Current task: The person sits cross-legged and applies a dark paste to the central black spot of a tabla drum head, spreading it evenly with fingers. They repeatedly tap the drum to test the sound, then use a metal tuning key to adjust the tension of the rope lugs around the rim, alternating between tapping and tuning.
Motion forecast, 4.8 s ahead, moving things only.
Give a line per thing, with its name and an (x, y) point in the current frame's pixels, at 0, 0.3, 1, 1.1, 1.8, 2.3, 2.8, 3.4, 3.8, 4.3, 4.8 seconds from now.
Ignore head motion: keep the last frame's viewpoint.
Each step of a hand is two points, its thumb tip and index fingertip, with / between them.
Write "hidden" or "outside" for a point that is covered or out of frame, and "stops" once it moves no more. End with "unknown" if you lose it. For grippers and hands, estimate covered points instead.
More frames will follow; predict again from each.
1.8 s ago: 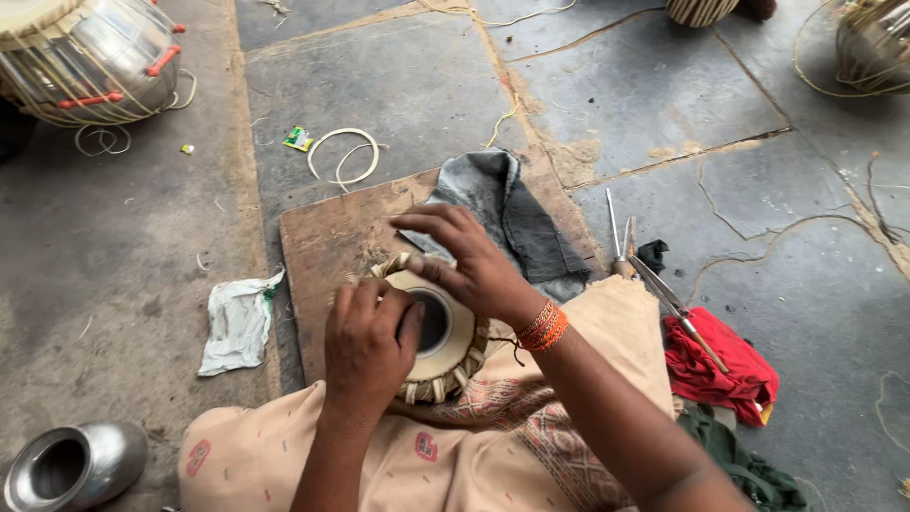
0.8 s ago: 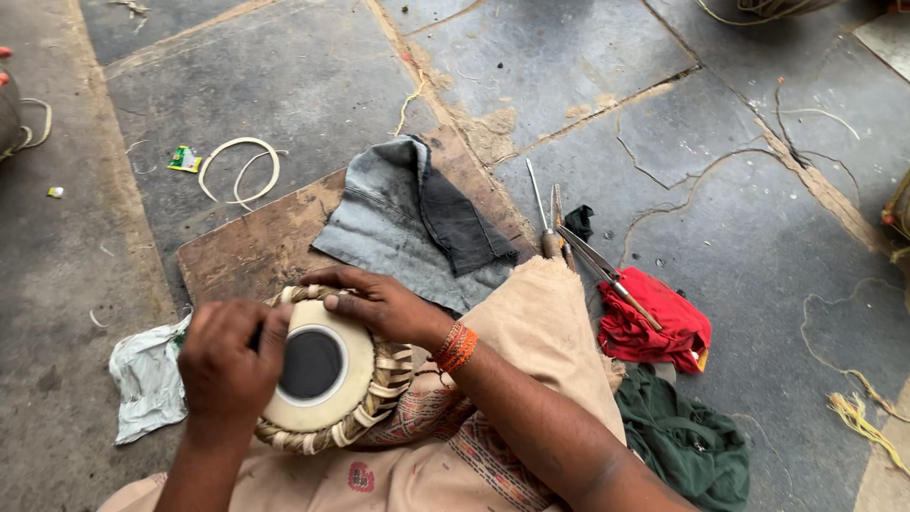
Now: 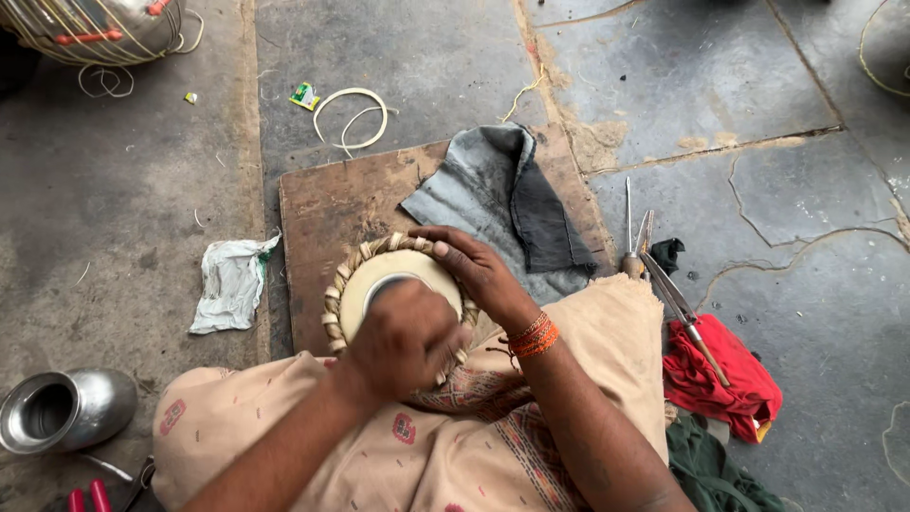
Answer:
small tabla drum with braided rim: (400, 309) (398, 311) (402, 306) (403, 310) (408, 314) (402, 310) (399, 304) (388, 298) (390, 292) (398, 302) (403, 313)
left hand: (454, 319)/(427, 318) (452, 315)/(421, 314) (451, 309)/(427, 307) (449, 308)/(423, 310) (465, 261)/(443, 264) (469, 285)/(446, 287) (424, 274)/(404, 279) (425, 272)/(402, 279) (428, 275)/(406, 281) (410, 257)/(389, 265) (456, 312)/(425, 322)
right hand: (437, 247)/(415, 234) (437, 250)/(415, 236) (439, 249)/(416, 236) (441, 246)/(417, 235) (450, 241)/(424, 232) (444, 238)/(417, 232) (423, 243)/(402, 230) (408, 233)/(391, 220) (408, 228)/(391, 214) (419, 240)/(403, 226) (425, 251)/(408, 236)

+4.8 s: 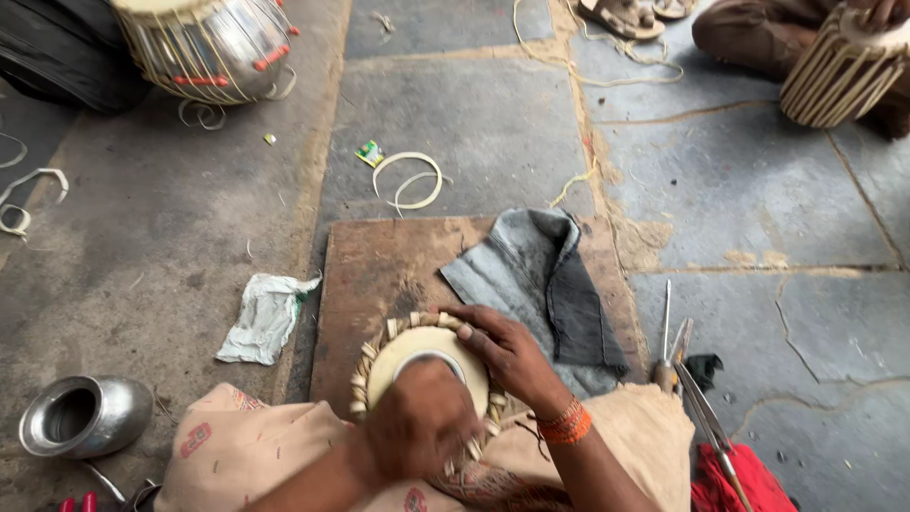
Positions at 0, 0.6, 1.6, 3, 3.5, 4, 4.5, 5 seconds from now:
small tabla drum with braided rim: (428, 390) (431, 386) (435, 384) (443, 383) (450, 381) (467, 377) (467, 383) (463, 386)
smooth black polishing stone: hidden hidden hidden (539, 398) (463, 374) (472, 354) (480, 336) hidden
left hand: (483, 407)/(450, 408) (465, 362)/(442, 368) (484, 348)/(460, 357) (452, 508)/(437, 429) (423, 319)/(424, 286) (425, 313)/(432, 315) (425, 317)/(434, 316) (420, 324)/(428, 320)
right hand: (461, 331)/(446, 312) (472, 328)/(451, 312) (471, 314)/(446, 304) (519, 426)/(539, 377) (434, 374)/(450, 360) (417, 412)/(409, 391) (449, 361)/(442, 345) (435, 414)/(434, 397)

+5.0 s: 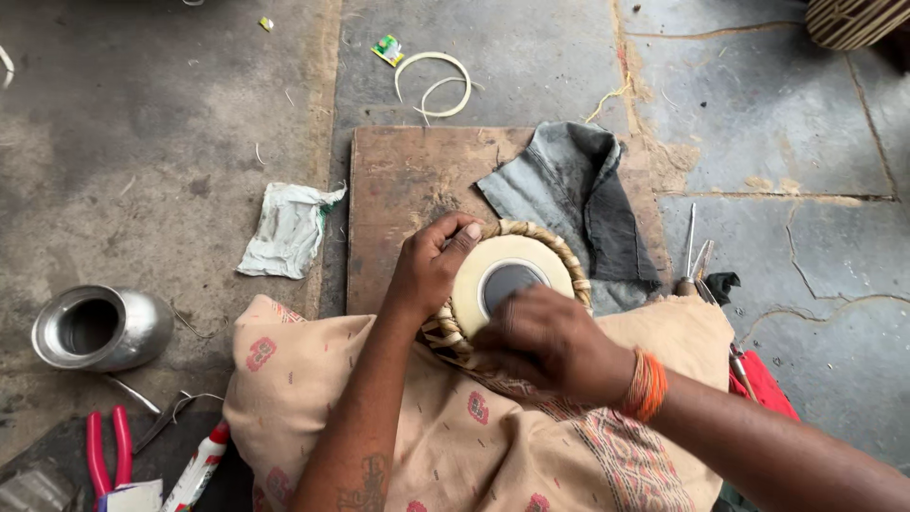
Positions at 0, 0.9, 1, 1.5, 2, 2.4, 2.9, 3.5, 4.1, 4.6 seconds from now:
smooth black polishing stone: hidden hidden hidden hidden hidden hidden hidden (566, 250) (572, 266) (577, 280)
left hand: (474, 230)/(476, 229) (475, 229)/(477, 227) (477, 231)/(479, 228) (475, 228)/(474, 231) (467, 230)/(479, 236) (457, 227)/(475, 229) (446, 226)/(460, 231) (520, 398)/(511, 367) (528, 474)/(514, 425) (526, 435)/(508, 381)
right hand: (502, 318)/(502, 300) (495, 331)/(499, 316) (504, 322)/(505, 304) (498, 299)/(495, 282) (479, 295)/(475, 280) (463, 274)/(461, 266) (487, 326)/(480, 316) (548, 267)/(554, 235) (554, 281)/(555, 266) (589, 247)/(609, 235)

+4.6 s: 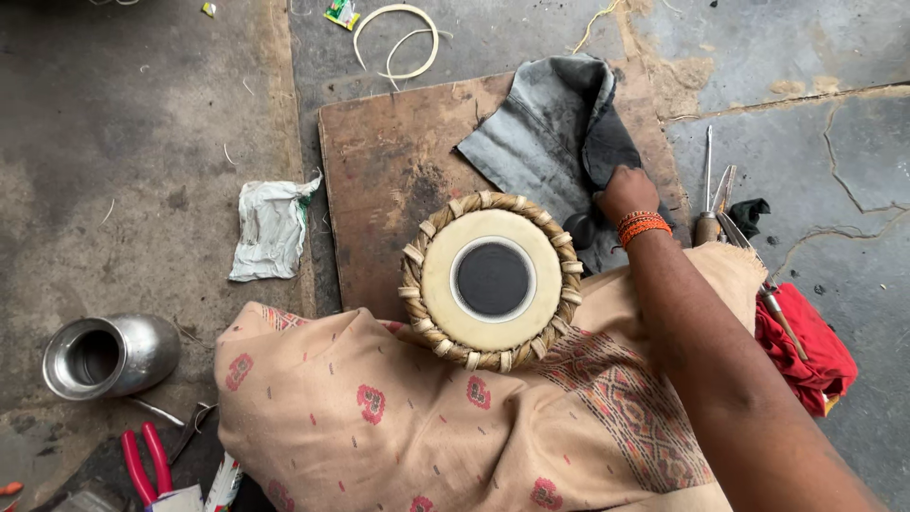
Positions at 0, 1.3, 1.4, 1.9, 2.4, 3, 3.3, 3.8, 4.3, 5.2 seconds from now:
small tabla drum with braided rim: (492, 280) (479, 291) (480, 292) (484, 289) (481, 294) (477, 287) (485, 280) (513, 278) (505, 284) (507, 296)
left hand: (504, 423)/(473, 371) (425, 265)/(414, 225) (423, 268)/(414, 227) (427, 265)/(416, 226) (418, 274)/(409, 234) (415, 277)/(394, 240) (437, 195)/(408, 168) (516, 198)/(518, 190) (511, 203)/(511, 191) (514, 213)/(517, 198)
right hand: (593, 191)/(614, 174) (603, 200)/(624, 129) (599, 204)/(618, 135) (619, 188)/(626, 147) (658, 148)/(652, 143) (602, 193)/(607, 155) (655, 190)/(626, 159) (527, 337)/(519, 236) (534, 404)/(507, 280) (516, 411)/(504, 278)

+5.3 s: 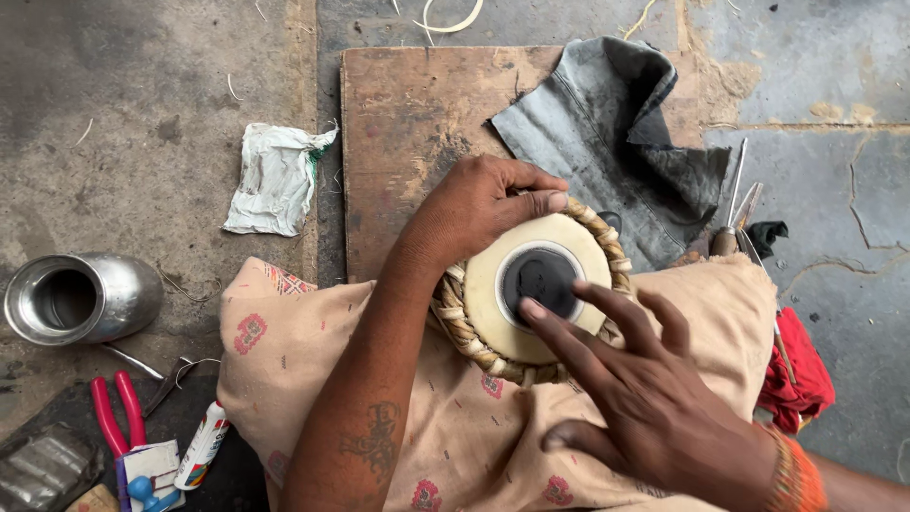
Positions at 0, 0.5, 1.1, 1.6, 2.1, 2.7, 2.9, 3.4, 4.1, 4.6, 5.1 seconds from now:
left hand: (563, 203)/(557, 186) (526, 182)/(521, 166) (558, 204)/(562, 182) (558, 200)/(563, 181) (553, 195)/(549, 186) (551, 194)/(549, 185) (539, 194)/(534, 186) (563, 185)/(555, 168) (565, 200)/(565, 191) (565, 198)/(560, 188) (560, 174)/(532, 150)
right hand: (544, 433)/(536, 296) (540, 382)/(568, 250) (540, 409)/(545, 269) (529, 433)/(526, 302) (540, 426)/(537, 293) (537, 420)/(541, 275) (510, 374)/(521, 256) (615, 344)/(639, 231) (544, 397)/(556, 275) (541, 434)/(542, 286) (592, 426)/(597, 298)

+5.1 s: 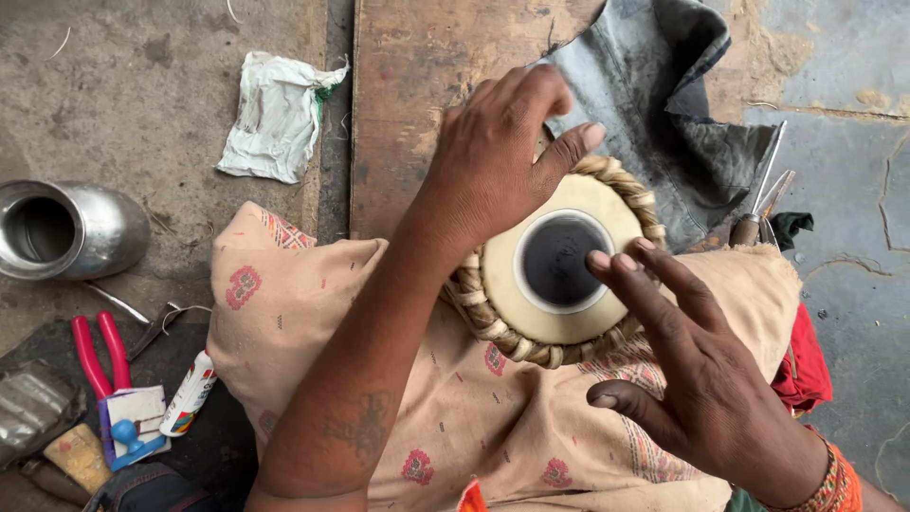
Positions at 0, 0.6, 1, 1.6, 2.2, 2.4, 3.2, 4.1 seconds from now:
left hand: (602, 136)/(569, 107) (607, 166)/(599, 152) (602, 167)/(595, 154) (599, 170)/(590, 157) (542, 152)/(521, 148) (498, 271)/(451, 207) (655, 141)/(641, 69) (609, 172)/(588, 172)
right hand: (605, 411)/(629, 278) (553, 427)/(563, 270) (559, 432)/(573, 276) (544, 427)/(556, 289) (574, 348)/(620, 224) (622, 309)/(675, 182) (575, 389)/(617, 262) (559, 439)/(572, 289)

